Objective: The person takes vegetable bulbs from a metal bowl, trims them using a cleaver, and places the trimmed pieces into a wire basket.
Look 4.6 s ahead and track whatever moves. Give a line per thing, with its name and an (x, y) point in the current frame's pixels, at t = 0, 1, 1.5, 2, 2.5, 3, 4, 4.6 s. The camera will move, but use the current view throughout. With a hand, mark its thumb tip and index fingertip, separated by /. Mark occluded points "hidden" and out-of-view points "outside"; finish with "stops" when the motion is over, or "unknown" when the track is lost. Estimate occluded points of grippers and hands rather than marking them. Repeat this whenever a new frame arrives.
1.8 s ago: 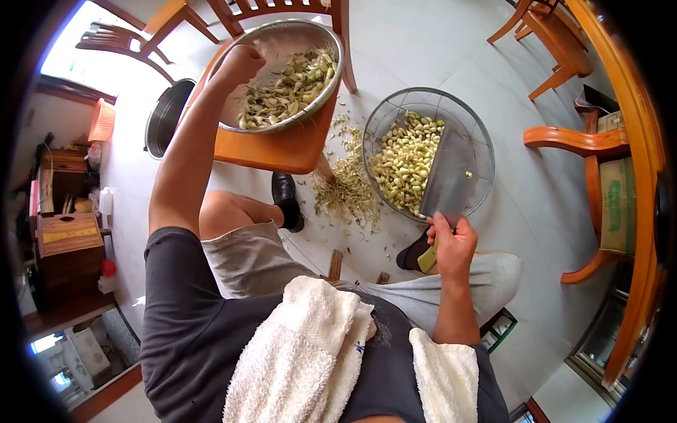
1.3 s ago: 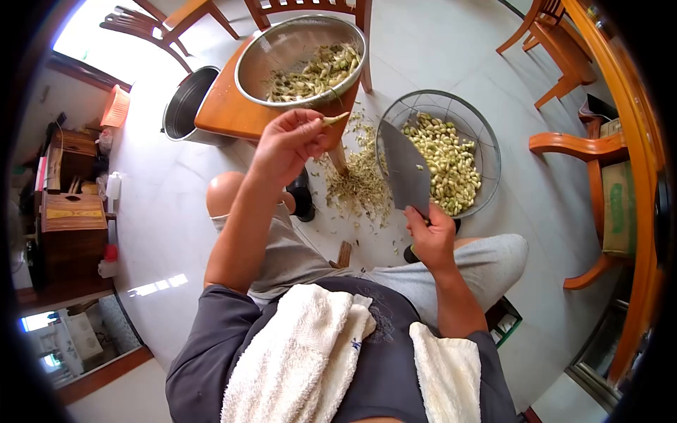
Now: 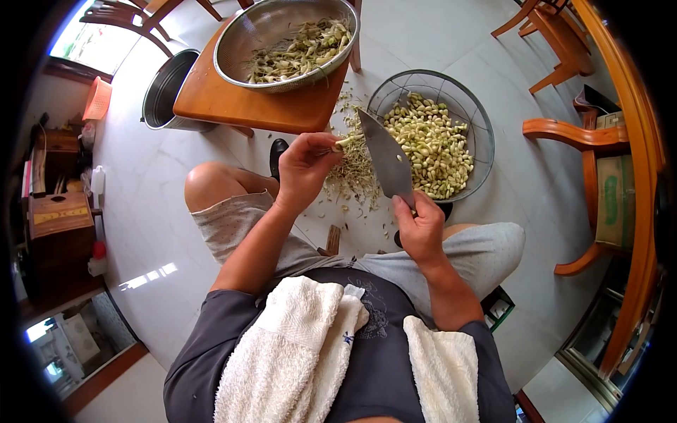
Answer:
steel cleaver: (389, 164) (400, 156) (403, 158) (392, 158) (361, 177) (353, 182) (371, 169) (376, 170)
pale vegetable bulb: hidden hidden (289, 35) (301, 87) hidden hidden (329, 171) (338, 160)
left hand: (338, 154)/(334, 142) (287, 47)/(286, 41) (289, 40)/(288, 34) (291, 84)/(301, 77) (346, 166)/(351, 159) (342, 175)/(346, 167) (324, 169)/(331, 156) (332, 161)/(333, 152)

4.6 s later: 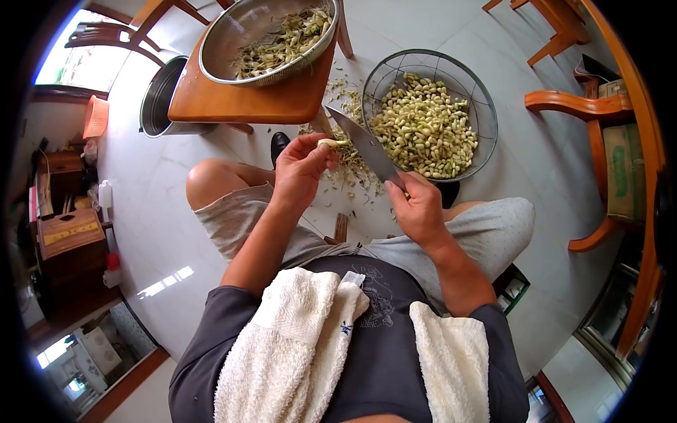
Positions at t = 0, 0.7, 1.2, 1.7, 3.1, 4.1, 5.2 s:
steel cleaver: (369, 150) (352, 154) (376, 161) (471, 121) (422, 121) (418, 124) (374, 159)
pale vegetable bulb: hidden hidden hidden hidden hidden (254, 10) (335, 121)
left hand: (324, 145)/(324, 137) (333, 152)/(328, 141) (322, 133)/(331, 128) (425, 99)/(421, 99) (242, 40)/(243, 39) (253, 13)/(251, 11) (334, 125)/(333, 118)
right hand: (391, 185)/(390, 175) (387, 187)/(383, 175) (398, 187)/(402, 190) (460, 153)/(456, 160) (421, 160)/(419, 163) (421, 162)/(419, 166) (397, 185)/(399, 184)

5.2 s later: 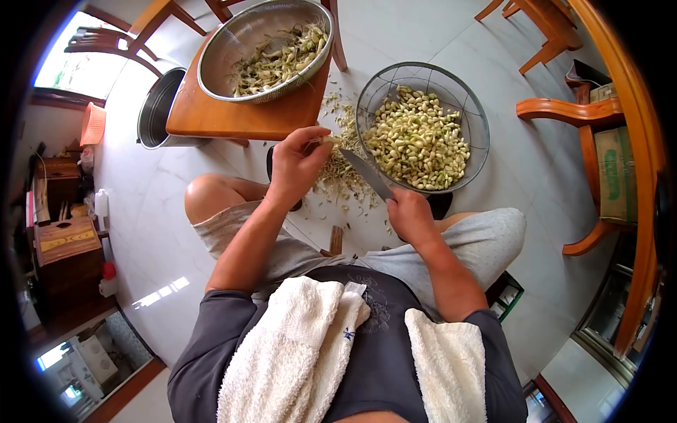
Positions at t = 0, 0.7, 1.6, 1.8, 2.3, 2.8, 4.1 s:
steel cleaver: (368, 174) (356, 164) (373, 173) (369, 160) (471, 127) (443, 130) (362, 156)
pale vegetable bulb: (330, 140) (334, 154) (333, 166) (332, 165) hidden hidden hidden
left hand: (329, 144)/(328, 136) (331, 156)/(334, 147) (331, 167)/(337, 169) (330, 164)/(337, 162) (406, 118)/(401, 119) (260, 35)/(259, 37) (354, 154)/(346, 154)
right hand: (390, 200)/(392, 198) (391, 196)/(388, 180) (390, 198)/(390, 191) (391, 193)/(394, 192) (458, 159)/(451, 163) (437, 166)/(433, 170) (399, 196)/(397, 179)

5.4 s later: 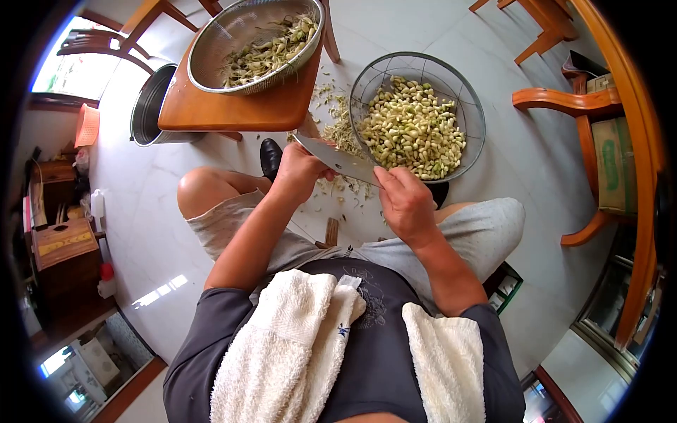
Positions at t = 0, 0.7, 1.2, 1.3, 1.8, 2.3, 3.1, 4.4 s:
steel cleaver: (342, 161) (370, 151) (454, 117) (454, 117) (422, 118) (414, 122) (346, 151) (342, 158)
left hand: (333, 154)/(336, 149) (333, 166)/(335, 159) (409, 108)/(405, 111) (392, 95)/(389, 97) (246, 49)/(240, 47) (218, 23)/(225, 22) (331, 141)/(336, 142) (329, 151)/(330, 151)
right hand: (384, 185)/(379, 171) (394, 181)/(396, 177) (442, 153)/(437, 157) (443, 154)/(438, 159) (421, 157)/(418, 160) (414, 163)/(411, 165) (387, 185)/(384, 163) (387, 188)/(381, 165)

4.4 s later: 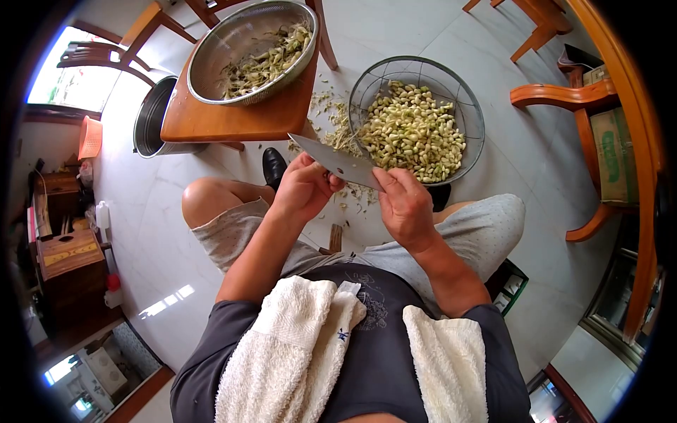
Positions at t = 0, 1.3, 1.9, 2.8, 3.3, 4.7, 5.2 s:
steel cleaver: (341, 164) (358, 156) (349, 161) (365, 184) (358, 182) (344, 146) (341, 157)
left hand: (327, 158)/(329, 158) (307, 150)/(301, 136) (313, 151)/(308, 139) (356, 47)/(353, 45) (261, 56)/(263, 53) (317, 143)/(315, 142) (324, 149)/(320, 148)
right hand: (386, 192)/(379, 170) (385, 190)/(382, 180) (379, 192)/(380, 185) (390, 203)/(392, 205) (382, 201)/(386, 202) (384, 184)/(380, 169) (384, 191)/(380, 169)

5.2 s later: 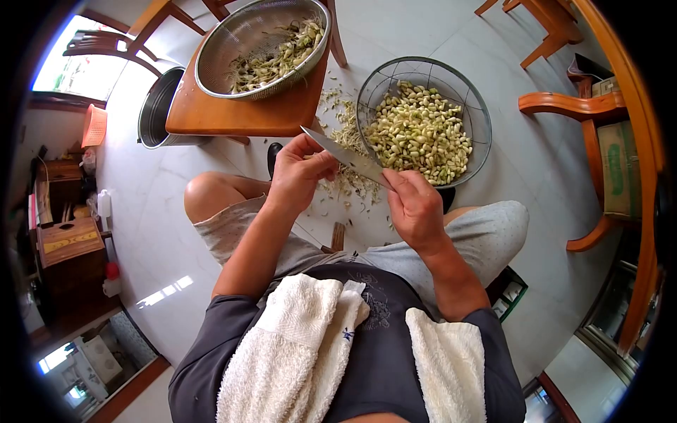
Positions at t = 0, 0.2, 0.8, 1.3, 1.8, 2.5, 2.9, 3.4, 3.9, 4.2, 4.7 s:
steel cleaver: (349, 158) (349, 158) (349, 162) (376, 170) (369, 156) (347, 166) (372, 174) (366, 193) (352, 197) (351, 196) (374, 154)
pale vegetable bulb: hidden hidden hidden (316, 156) (317, 145) (327, 166) (315, 156) hidden hidden hidden hidden
left hand: (333, 149)/(329, 147) (329, 146)/(326, 141) (328, 147)/(323, 146) (323, 158)/(319, 149) (314, 155)/(323, 149) (334, 164)/(331, 170) (318, 162)/(317, 161) (418, 114)/(410, 102) (284, 42)/(269, 52) (283, 40)/(272, 44) (260, 83)/(262, 80)
right hand: (391, 194)/(388, 172) (391, 193)/(387, 173) (389, 193)/(385, 173) (395, 196)/(398, 195) (392, 191)/(391, 182) (391, 196)/(384, 178) (397, 198)/(400, 199) (389, 212)/(394, 211) (380, 214)/(383, 214) (381, 213)/(382, 212) (400, 187)/(398, 181)

